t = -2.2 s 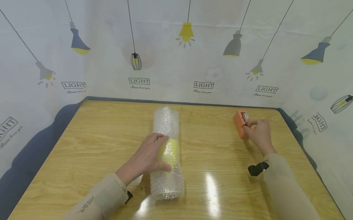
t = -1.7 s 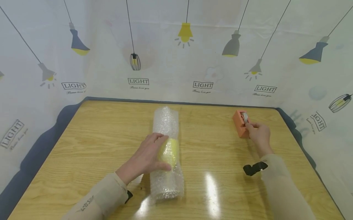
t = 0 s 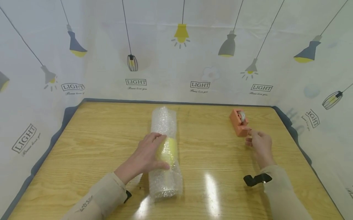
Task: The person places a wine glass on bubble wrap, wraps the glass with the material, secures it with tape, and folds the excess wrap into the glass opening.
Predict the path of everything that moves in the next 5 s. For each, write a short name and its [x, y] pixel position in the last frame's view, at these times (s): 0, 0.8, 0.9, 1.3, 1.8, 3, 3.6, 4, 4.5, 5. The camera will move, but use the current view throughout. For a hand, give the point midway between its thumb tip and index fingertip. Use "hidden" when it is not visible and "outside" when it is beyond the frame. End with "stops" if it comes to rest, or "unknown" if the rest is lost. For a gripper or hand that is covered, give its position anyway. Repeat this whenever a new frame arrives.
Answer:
strip of clear tape: [247, 128] [247, 130] [247, 130] [249, 131] [249, 131] [239, 135] [221, 140] [208, 142] [193, 144] [179, 146]
right hand: [245, 131] [244, 134] [244, 133] [246, 133] [247, 133] [233, 136] [216, 139] [204, 141] [192, 144] [180, 146]

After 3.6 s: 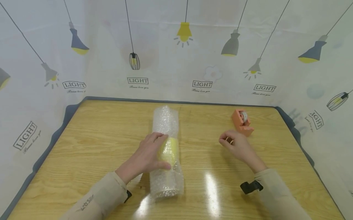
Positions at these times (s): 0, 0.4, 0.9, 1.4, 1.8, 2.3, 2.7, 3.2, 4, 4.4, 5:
strip of clear tape: [223, 140] [210, 142] [195, 144] [181, 146] [175, 146] [172, 146] [170, 147] [169, 147] hidden hidden hidden
right hand: [218, 140] [206, 141] [193, 143] [182, 146] [176, 147] [174, 146] [174, 147] [173, 147] [174, 148] [176, 148] [178, 148]

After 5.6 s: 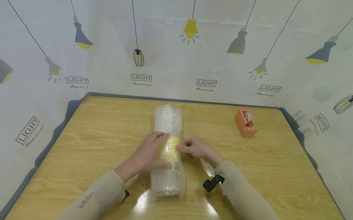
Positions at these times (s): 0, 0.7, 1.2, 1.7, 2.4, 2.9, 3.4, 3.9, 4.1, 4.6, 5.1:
yellow wine glass in bubble wrap: [168, 152] [168, 151] [168, 150] [167, 151] [166, 151] [168, 148] [171, 140] [173, 132] [175, 128] [177, 124] [178, 124]
left hand: [172, 147] [167, 143] [160, 137] [161, 139] [161, 141] [164, 138] [167, 130] [170, 122] [171, 121] stops
right hand: [182, 148] [181, 148] [180, 147] [177, 147] [175, 147] [178, 143] [181, 135] [184, 129] [184, 126] [187, 122] [187, 123]

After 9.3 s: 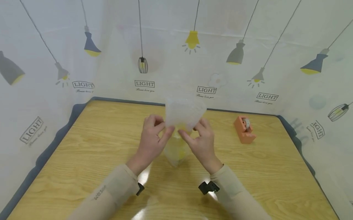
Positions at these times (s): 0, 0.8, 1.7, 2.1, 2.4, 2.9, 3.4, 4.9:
left hand: [174, 125] [170, 126] [170, 122] [172, 120] [173, 122] [172, 123] [173, 126] [181, 130]

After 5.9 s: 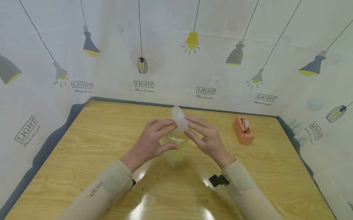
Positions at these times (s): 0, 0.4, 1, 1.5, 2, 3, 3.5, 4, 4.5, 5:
left hand: [178, 135] [179, 136] [179, 133] [179, 135] [179, 137] [178, 138] [178, 138] [177, 139] [176, 141] [176, 143]
right hand: [184, 125] [184, 126] [183, 127] [182, 130] [182, 131] [182, 128] [182, 130] [183, 131] [181, 133] [180, 136]

